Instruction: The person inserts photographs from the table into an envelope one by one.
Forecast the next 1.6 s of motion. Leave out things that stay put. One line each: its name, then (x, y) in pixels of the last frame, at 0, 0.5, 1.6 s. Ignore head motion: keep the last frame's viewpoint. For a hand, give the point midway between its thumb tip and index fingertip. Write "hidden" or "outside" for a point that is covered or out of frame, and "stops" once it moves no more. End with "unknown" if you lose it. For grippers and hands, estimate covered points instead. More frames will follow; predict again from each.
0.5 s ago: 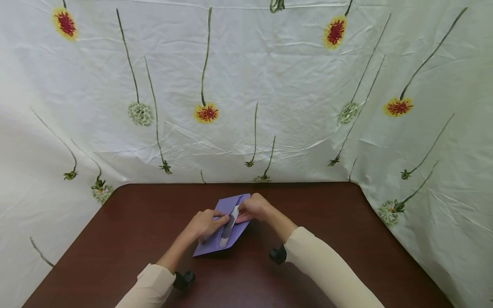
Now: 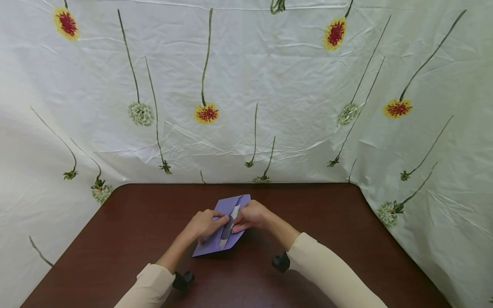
right hand: (223, 223) (221, 222) (237, 206)

